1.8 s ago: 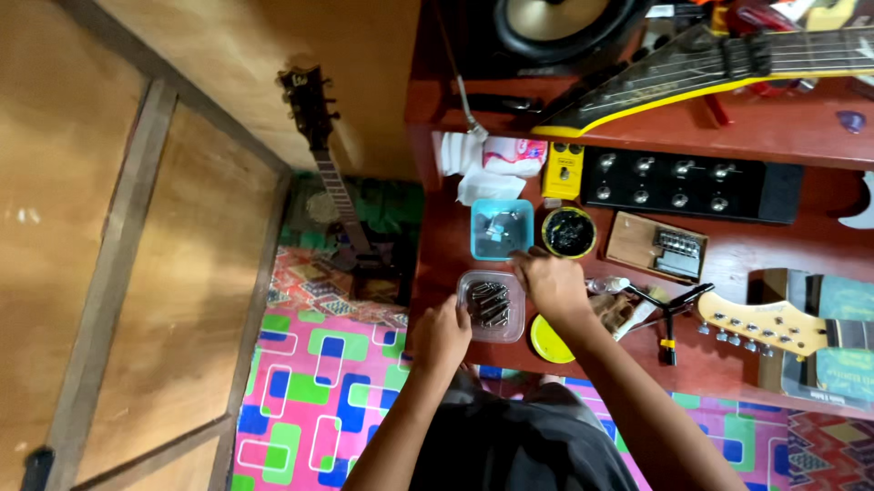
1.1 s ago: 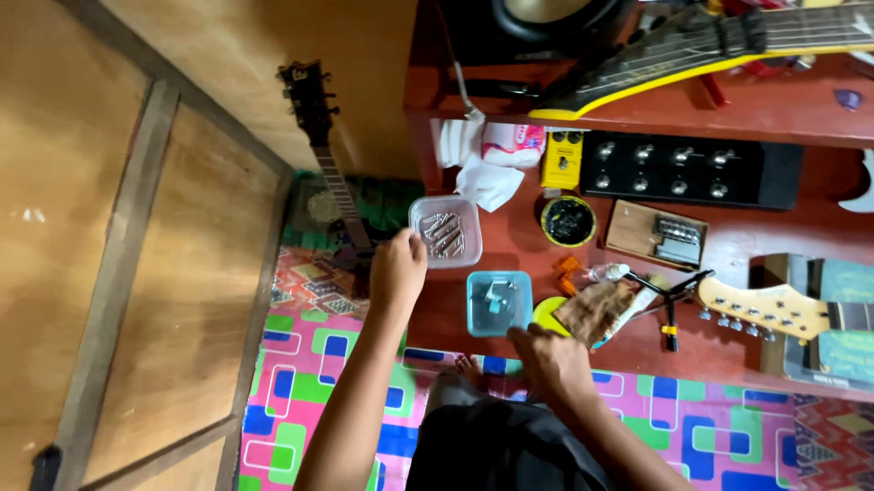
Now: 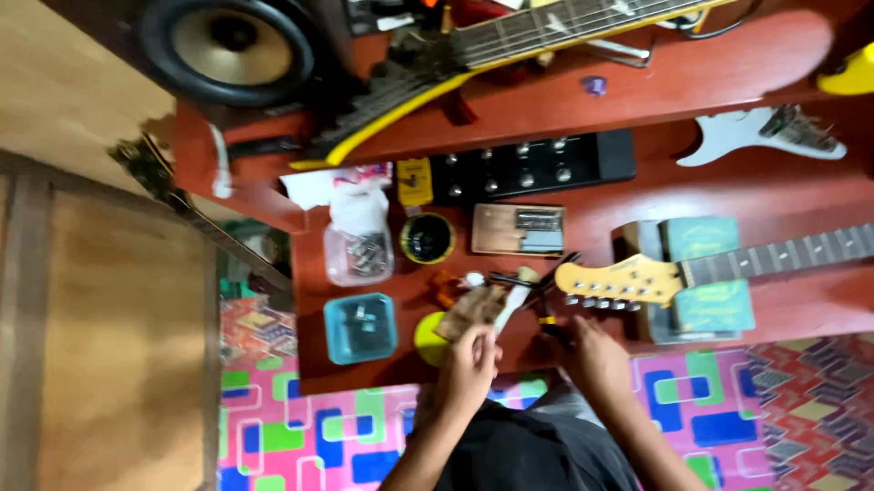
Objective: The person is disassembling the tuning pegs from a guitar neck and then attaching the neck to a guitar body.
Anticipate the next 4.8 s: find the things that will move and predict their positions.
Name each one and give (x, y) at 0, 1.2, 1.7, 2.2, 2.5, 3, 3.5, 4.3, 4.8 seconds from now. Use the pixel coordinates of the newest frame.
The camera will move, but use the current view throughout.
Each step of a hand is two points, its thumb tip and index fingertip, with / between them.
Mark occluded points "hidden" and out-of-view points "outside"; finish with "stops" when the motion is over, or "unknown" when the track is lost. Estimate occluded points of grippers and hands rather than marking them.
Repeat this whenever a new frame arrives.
black Y-shaped socket wrench: (538, 289) (674, 285) (675, 289) (683, 286) (688, 281) (719, 296) (716, 293) (720, 264) (702, 270)
left hand: (491, 334)/(497, 339) (679, 267)/(669, 258) (668, 252)/(673, 292) (663, 256)/(665, 289) (653, 255)/(659, 274) (729, 307)/(747, 326) (745, 302)/(746, 331) (745, 307)/(715, 260) (692, 241)/(695, 227)
right hand: (544, 340)/(562, 331) (643, 305)/(655, 299) (637, 297)/(647, 289) (750, 329)/(722, 262) (757, 246)/(715, 273) (666, 261)/(654, 238) (747, 346)/(723, 301) (708, 222)/(698, 235) (727, 323)/(698, 298)

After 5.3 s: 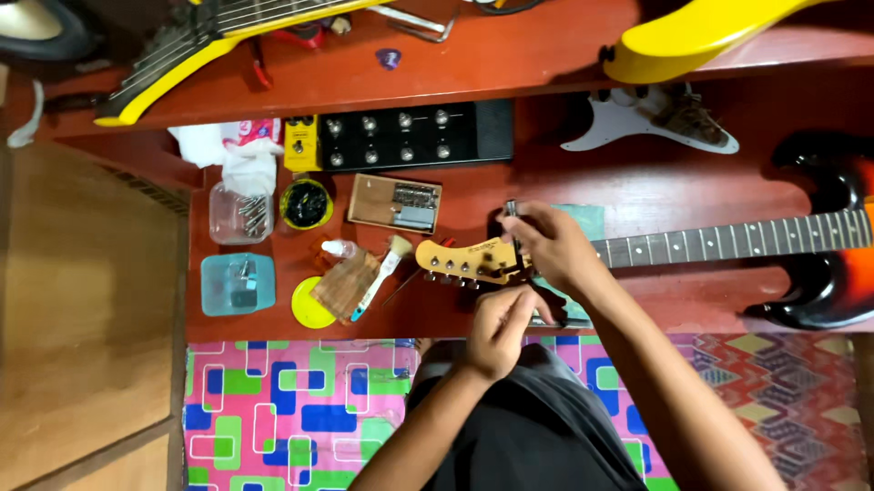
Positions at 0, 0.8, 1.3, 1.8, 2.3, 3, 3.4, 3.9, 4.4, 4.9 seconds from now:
black Y-shaped socket wrench: (522, 262) (399, 300) (391, 290) (388, 262) (402, 259) stops
left hand: (538, 295)/(554, 323) (409, 290)/(426, 282) (398, 290)/(414, 292) (398, 270)/(393, 272) (458, 287)/(460, 273) (490, 275)/(484, 274) stops
right hand: (499, 217)/(502, 220) (501, 279)/(508, 265) (491, 291)/(495, 277) (503, 301)/(524, 297) (494, 311)/(516, 288) (498, 304)/(521, 282) (494, 307)/(515, 287) (471, 305)/(481, 293) (503, 288)/(487, 288) (486, 287)/(482, 290)

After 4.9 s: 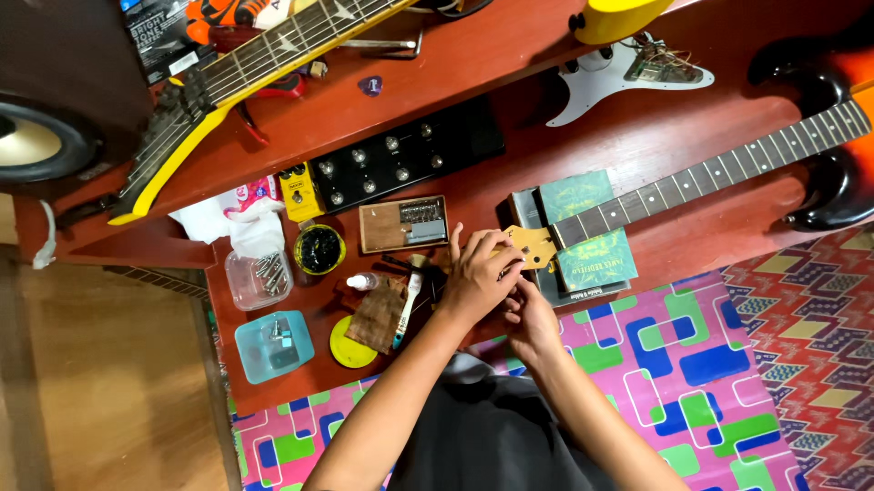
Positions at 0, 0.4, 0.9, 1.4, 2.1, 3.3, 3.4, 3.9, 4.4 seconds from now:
right hand: (514, 275)/(511, 278) (523, 276)/(511, 278) (521, 272)/(511, 277) (511, 278)/(510, 282) (522, 280)/(512, 293) stops

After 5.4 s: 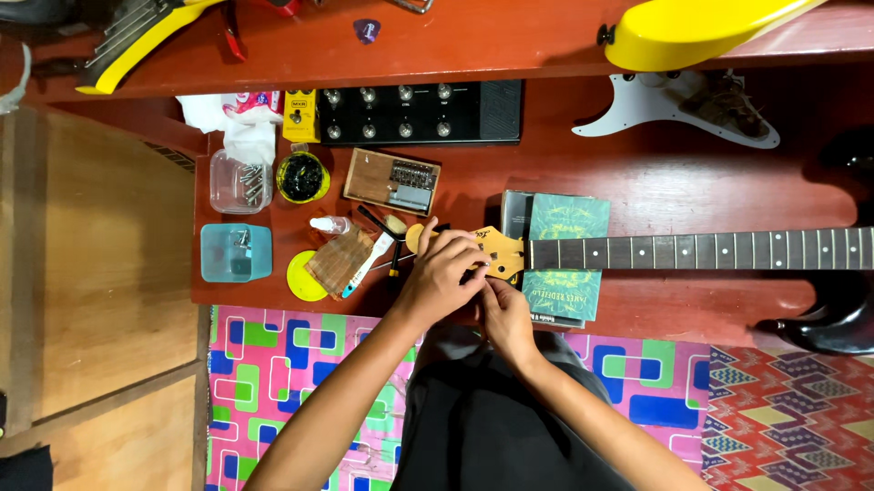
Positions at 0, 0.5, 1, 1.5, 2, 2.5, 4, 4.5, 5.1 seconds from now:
chrome tuning peg: (486, 281) (489, 282) (479, 279) (468, 293) (278, 295) (244, 251) (230, 267) stops
small metal tuner nut: (485, 266) (485, 264) (460, 262) (422, 280) (240, 284) (200, 292) hidden hidden hidden
left hand: (485, 269)/(485, 264) (491, 266)/(484, 263) (458, 259)/(454, 253) (414, 277)/(426, 270) (229, 282)/(241, 276) (191, 291)/(204, 285) (156, 292)/(177, 290) (328, 302)/(339, 303) (387, 256)/(393, 253)
right hand: (483, 284)/(471, 291) (486, 282)/(473, 300) (477, 279)/(465, 288) (472, 293)/(462, 296) (277, 310)/(282, 297) (251, 270)/(251, 275) (225, 267)/(229, 264) (370, 292)/(399, 294) (382, 300)/(402, 302)

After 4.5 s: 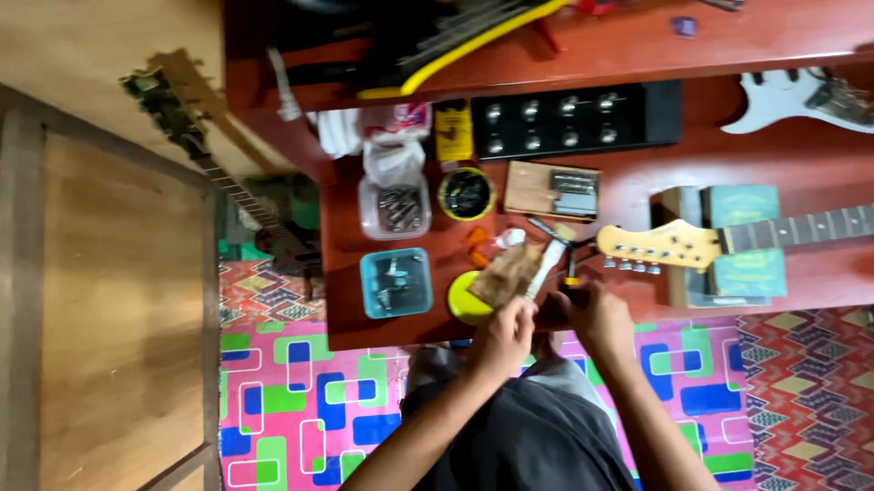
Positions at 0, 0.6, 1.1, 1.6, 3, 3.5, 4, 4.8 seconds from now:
black Y-shaped socket wrench: (571, 245) (558, 255) (566, 256) (624, 249) (717, 241) (730, 240) (726, 230) (719, 247)
left hand: (529, 309)/(537, 310) (555, 259)/(549, 257) (580, 258)/(580, 257) (642, 252)/(637, 253) (671, 214)/(683, 206) (680, 218)/(706, 253) (803, 291)/(798, 280) (693, 191)/(720, 154)
right hand: (550, 297)/(573, 296) (569, 302)/(584, 302) (582, 298)/(601, 292) (664, 290)/(654, 275) (724, 242)/(701, 239) (780, 188)/(744, 215) (767, 186)/(735, 194) (777, 265)/(740, 248)

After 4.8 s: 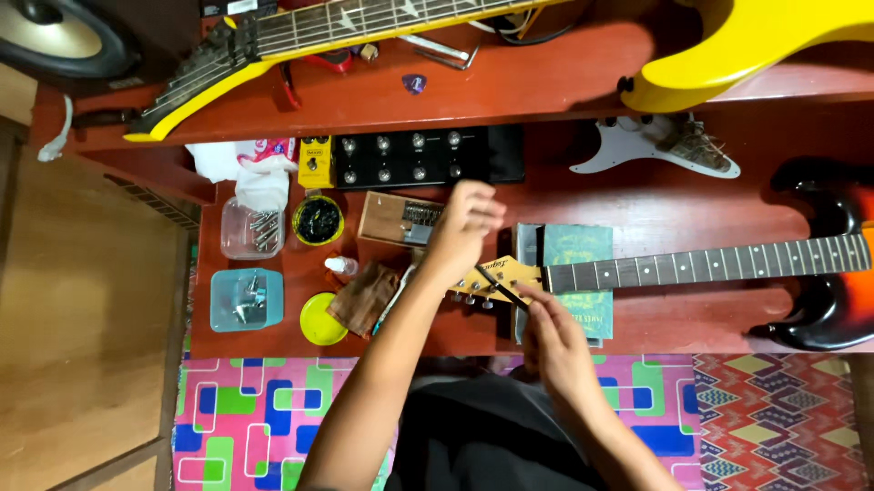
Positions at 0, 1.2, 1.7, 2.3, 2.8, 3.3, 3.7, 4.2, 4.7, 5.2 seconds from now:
black Y-shaped socket wrench: (497, 285) (518, 278) (493, 238) (486, 276) (453, 275) (398, 302) (404, 307) (401, 290) (412, 281) (408, 282)
left hand: (471, 231)/(492, 197) (478, 261)/(482, 267) (475, 256)/(464, 238) (441, 265)/(453, 237) (492, 286)/(494, 284) (405, 308)/(414, 299) (409, 309)/(414, 301) (409, 295)/(408, 291) (418, 290)/(401, 289) (472, 317)/(474, 312)
right hand: (536, 307)/(515, 288) (545, 253)/(549, 273) (484, 240)/(502, 242) (521, 262)/(537, 264) (430, 286)/(436, 272) (466, 240)/(494, 267) (461, 242)/(477, 254) (472, 253)/(501, 268) (463, 252)/(489, 263) (481, 299)/(487, 282)

